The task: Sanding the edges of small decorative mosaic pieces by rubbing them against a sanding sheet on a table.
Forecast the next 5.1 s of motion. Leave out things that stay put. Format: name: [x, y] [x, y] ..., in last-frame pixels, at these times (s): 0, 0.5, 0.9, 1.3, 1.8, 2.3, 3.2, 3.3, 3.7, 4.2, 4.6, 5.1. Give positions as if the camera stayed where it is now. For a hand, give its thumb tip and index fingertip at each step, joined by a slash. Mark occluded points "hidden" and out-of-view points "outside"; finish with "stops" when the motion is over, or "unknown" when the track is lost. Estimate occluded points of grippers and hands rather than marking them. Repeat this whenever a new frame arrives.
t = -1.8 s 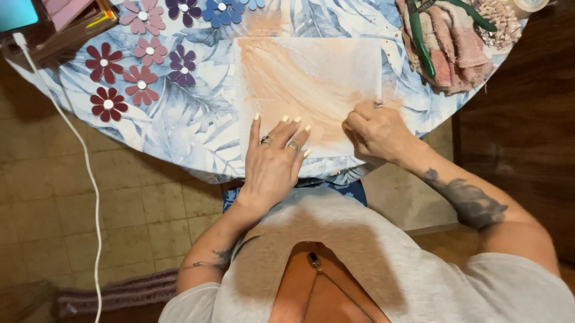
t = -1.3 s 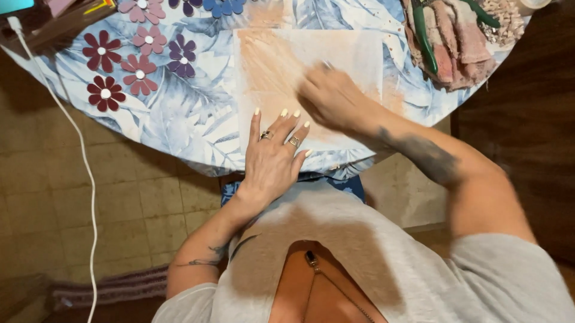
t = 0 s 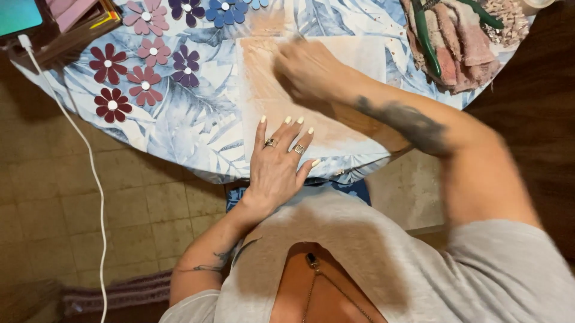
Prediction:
small purple mosaic petal: hidden [336, 114] [332, 114] hidden hidden hidden hidden hidden [345, 97] hidden hidden hidden
left hand: [314, 160]/[311, 132] [332, 136]/[320, 110] [335, 119]/[332, 110] [324, 154]/[318, 128] [318, 167]/[311, 134] [318, 169]/[310, 135] [318, 173]/[311, 134] [319, 172]/[310, 135] [325, 171]/[314, 134] stops
right hand: [286, 73]/[288, 75] [338, 109]/[338, 120] [334, 113]/[336, 124] [362, 128]/[364, 122] [274, 47]/[284, 60] [294, 107]/[301, 108] [266, 55]/[281, 64] [305, 109]/[312, 105] [346, 93]/[348, 101] [359, 132]/[364, 130] [266, 48]/[277, 54] [297, 106]/[302, 102]

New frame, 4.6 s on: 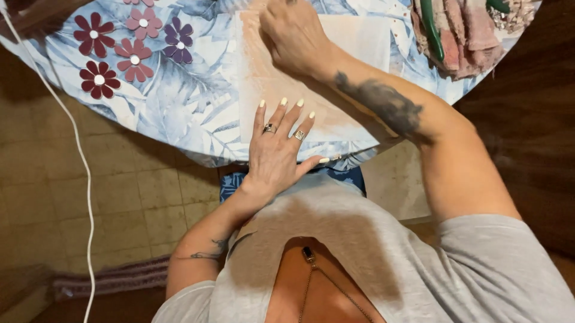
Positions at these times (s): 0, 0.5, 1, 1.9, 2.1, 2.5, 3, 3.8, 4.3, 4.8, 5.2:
left hand: [323, 157]/[312, 117] [324, 158]/[312, 117] [323, 161]/[311, 117] [318, 139]/[307, 105] [313, 111]/[311, 78] [322, 106]/[323, 93] [319, 146]/[312, 117] [319, 156]/[311, 117] [318, 159]/[311, 118] [319, 159]/[308, 116] [313, 127]/[307, 106]
right hand: [264, 24]/[275, 31] [295, 88]/[300, 84] [365, 115]/[369, 115] [361, 84]/[362, 84] [334, 90]/[333, 103] [331, 90]/[333, 106] [347, 109]/[353, 108] [302, 96]/[310, 92] [364, 116]/[362, 115] [284, 46]/[304, 62] [356, 85]/[359, 87]

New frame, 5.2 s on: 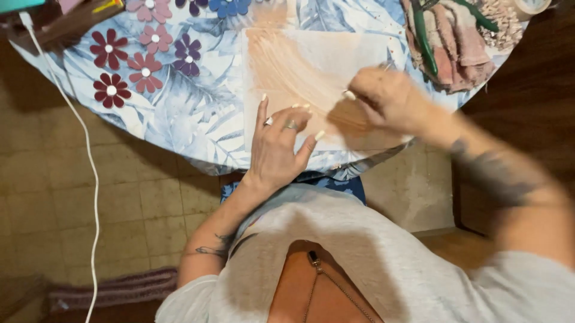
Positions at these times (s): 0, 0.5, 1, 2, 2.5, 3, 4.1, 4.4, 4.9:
small purple mosaic petal: hidden [326, 107] [325, 103] hidden hidden [318, 102] hidden hidden [314, 99]
left hand: [315, 135]/[309, 115] [323, 94]/[325, 110] [310, 96]/[327, 98] [306, 151]/[302, 125] [309, 157]/[301, 126] [313, 113]/[315, 86] [312, 143]/[305, 115] [312, 144]/[305, 116] [326, 101]/[316, 94]
right hand: [356, 97]/[358, 99] [329, 109]/[317, 117] [327, 105]/[312, 114] [307, 105]/[315, 105] [335, 115]/[339, 112] [322, 103]/[330, 111] [270, 34]/[281, 53] [345, 99]/[349, 106] [318, 101]/[314, 117]

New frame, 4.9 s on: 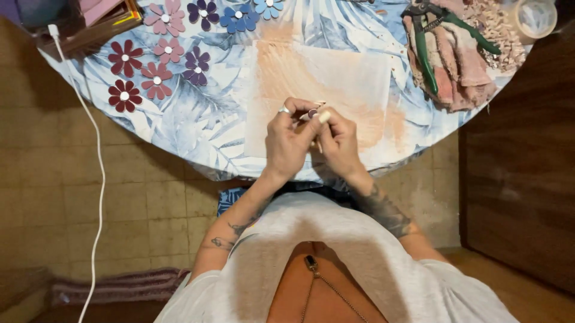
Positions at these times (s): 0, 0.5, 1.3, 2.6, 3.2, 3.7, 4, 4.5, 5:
small purple mosaic petal: [313, 114] [318, 113] hidden [318, 121] [320, 121] hidden hidden hidden [316, 103]
left hand: [323, 116]/[314, 109] [306, 102]/[320, 112] [301, 146]/[300, 121] [318, 114]/[318, 118] [310, 129]/[314, 115] [302, 153]/[303, 132] [300, 152]/[301, 131] [302, 151]/[303, 130] [301, 116]/[309, 91]
right hand: [317, 115]/[313, 131] [320, 116]/[310, 125] [358, 128]/[364, 129] [322, 120]/[315, 134] [327, 116]/[319, 131] [350, 132]/[356, 131] [283, 49]/[291, 55] [361, 93]/[366, 95] [319, 97]/[319, 111]

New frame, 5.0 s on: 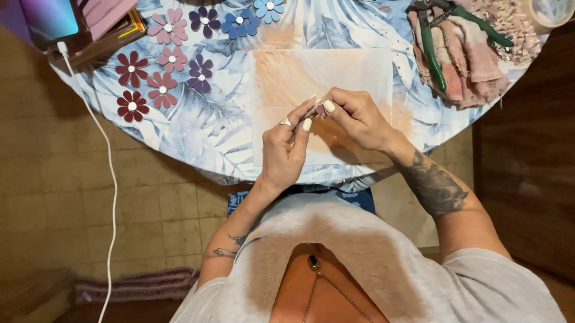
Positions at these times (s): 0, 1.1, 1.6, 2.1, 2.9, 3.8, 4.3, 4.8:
small purple mosaic petal: [320, 109] [324, 114] [319, 117] [272, 123] [289, 123] [190, 116] hidden hidden
left hand: [305, 122]/[312, 98] [315, 124]/[318, 111] [314, 125]/[315, 113] [274, 137]/[263, 116] [287, 133]/[283, 113] [187, 128]/[177, 123] [149, 121]/[133, 110] [153, 125]/[144, 117]
right hand: [322, 103]/[323, 117] [329, 105]/[337, 129] [319, 113]/[329, 126] [274, 124]/[284, 130] [291, 126]/[302, 132] [192, 125]/[194, 113] [169, 97]/[168, 89] [179, 93]/[177, 81]

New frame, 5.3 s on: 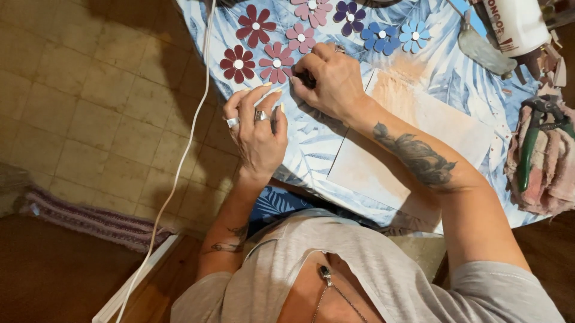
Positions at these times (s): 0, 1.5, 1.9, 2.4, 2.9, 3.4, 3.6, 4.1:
small purple mosaic petal: hidden [354, 90] [431, 155] [451, 166] [441, 174] hidden hidden hidden
left hand: [276, 103]/[278, 93] [334, 121]/[323, 96] [434, 168]/[443, 146] [450, 170]/[459, 161] [435, 178]/[447, 168] [411, 217]/[418, 189] [405, 217]/[416, 188] [406, 227]/[417, 188]
right hand: [294, 78]/[300, 68] [355, 101]/[362, 100] [431, 156]/[426, 147] [450, 170]/[441, 176] [441, 173]/[441, 184] [437, 211]/[440, 210] [425, 141]/[421, 154] [434, 202]/[438, 202]

